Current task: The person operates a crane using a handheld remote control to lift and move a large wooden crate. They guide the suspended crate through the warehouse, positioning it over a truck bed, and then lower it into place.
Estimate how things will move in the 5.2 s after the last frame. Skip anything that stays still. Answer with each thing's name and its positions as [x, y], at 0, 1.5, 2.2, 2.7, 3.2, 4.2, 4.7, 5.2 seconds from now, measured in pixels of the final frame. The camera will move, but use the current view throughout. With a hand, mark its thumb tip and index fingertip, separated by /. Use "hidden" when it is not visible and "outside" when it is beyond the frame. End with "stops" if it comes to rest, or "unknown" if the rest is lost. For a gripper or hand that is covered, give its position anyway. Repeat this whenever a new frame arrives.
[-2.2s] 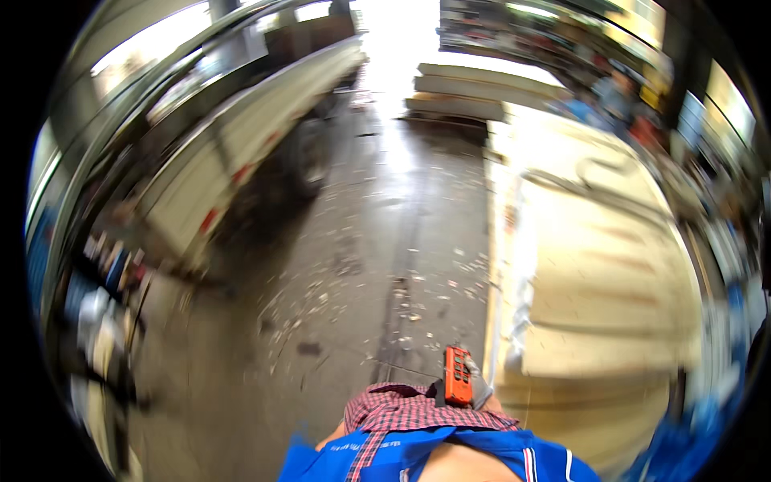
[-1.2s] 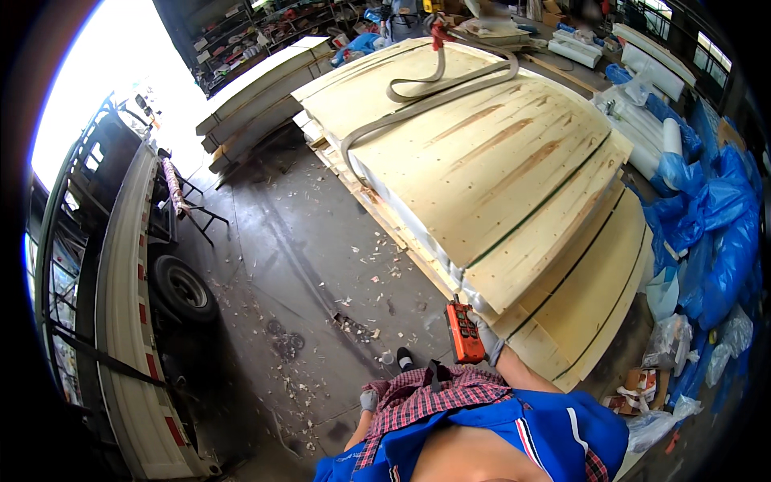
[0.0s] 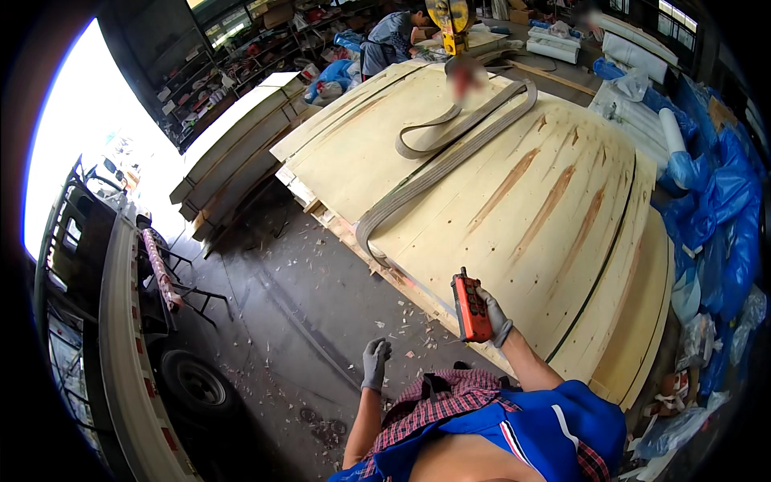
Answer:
orange crane remote control: [471, 308] [392, 220] [428, 256] [494, 281] [510, 298] [522, 298] [510, 295] [507, 294]
left hand: [383, 343]/[385, 340] [374, 269]/[378, 270] [379, 280]/[381, 281] [384, 282]/[387, 281] [395, 270]/[396, 270] [258, 227]/[261, 229] [342, 351]/[341, 353] [366, 310]/[367, 311]
right hand: [481, 287]/[462, 292] [410, 198]/[394, 199] [448, 233]/[434, 234] [515, 265]/[509, 263] [532, 285]/[528, 280] [540, 286]/[533, 277] [532, 284]/[526, 277] [530, 285]/[522, 276]

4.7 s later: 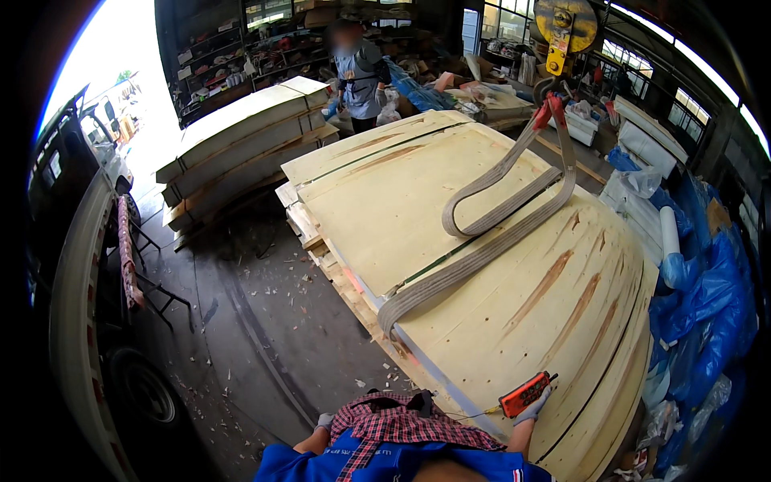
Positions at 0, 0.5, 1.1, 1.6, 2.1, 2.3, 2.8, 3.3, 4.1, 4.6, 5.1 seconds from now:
orange crane remote control: [525, 394] [525, 395] [506, 362] [499, 358] [484, 334] [492, 333] [488, 344] [481, 342] [501, 384] outside outside
grey lifting sling with red ends: [500, 223] [500, 223] [500, 223] [500, 223] [500, 223] [500, 223] [496, 222] [529, 214] [553, 272] [531, 307] [510, 289]
left hand: [333, 419]/[330, 420] [369, 385]/[367, 384] [345, 399]/[345, 399] [363, 376]/[363, 375] [416, 291]/[420, 291] [444, 246]/[448, 246] [537, 138]/[526, 130] [576, 133]/[576, 136] [520, 327]/[524, 319] [467, 350]/[473, 345] [480, 349]/[477, 344]
right hand: [551, 388]/[542, 379] [551, 390]/[541, 379] [530, 347]/[516, 344] [521, 337]/[505, 338] [502, 324]/[494, 321] [505, 322]/[499, 322] [502, 335]/[498, 334] [494, 334]/[489, 334] [523, 384]/[515, 373] outside outside

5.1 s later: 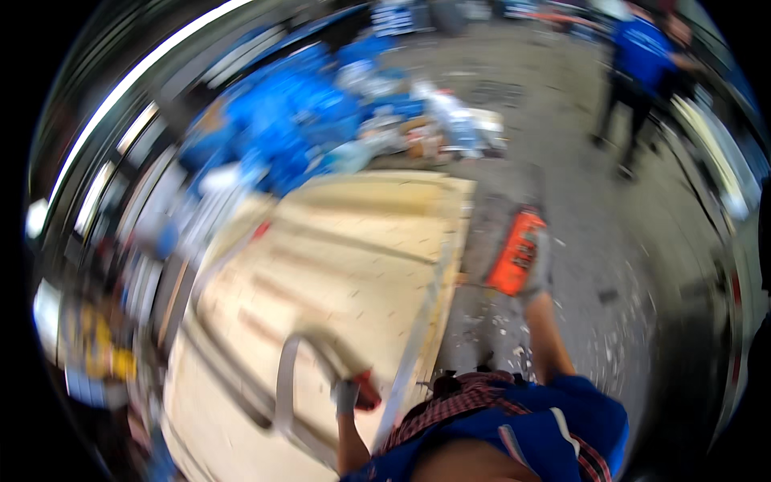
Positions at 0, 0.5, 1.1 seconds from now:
orange crane remote control: [517, 253] [475, 278] [424, 326]
grey lifting sling with red ends: [289, 374] [286, 401] [288, 401]
left hand: [353, 382]/[351, 384] [354, 394]/[346, 392] [187, 393]/[174, 401]
right hand: [543, 232]/[528, 229] [488, 246]/[470, 249] [432, 292]/[414, 291]

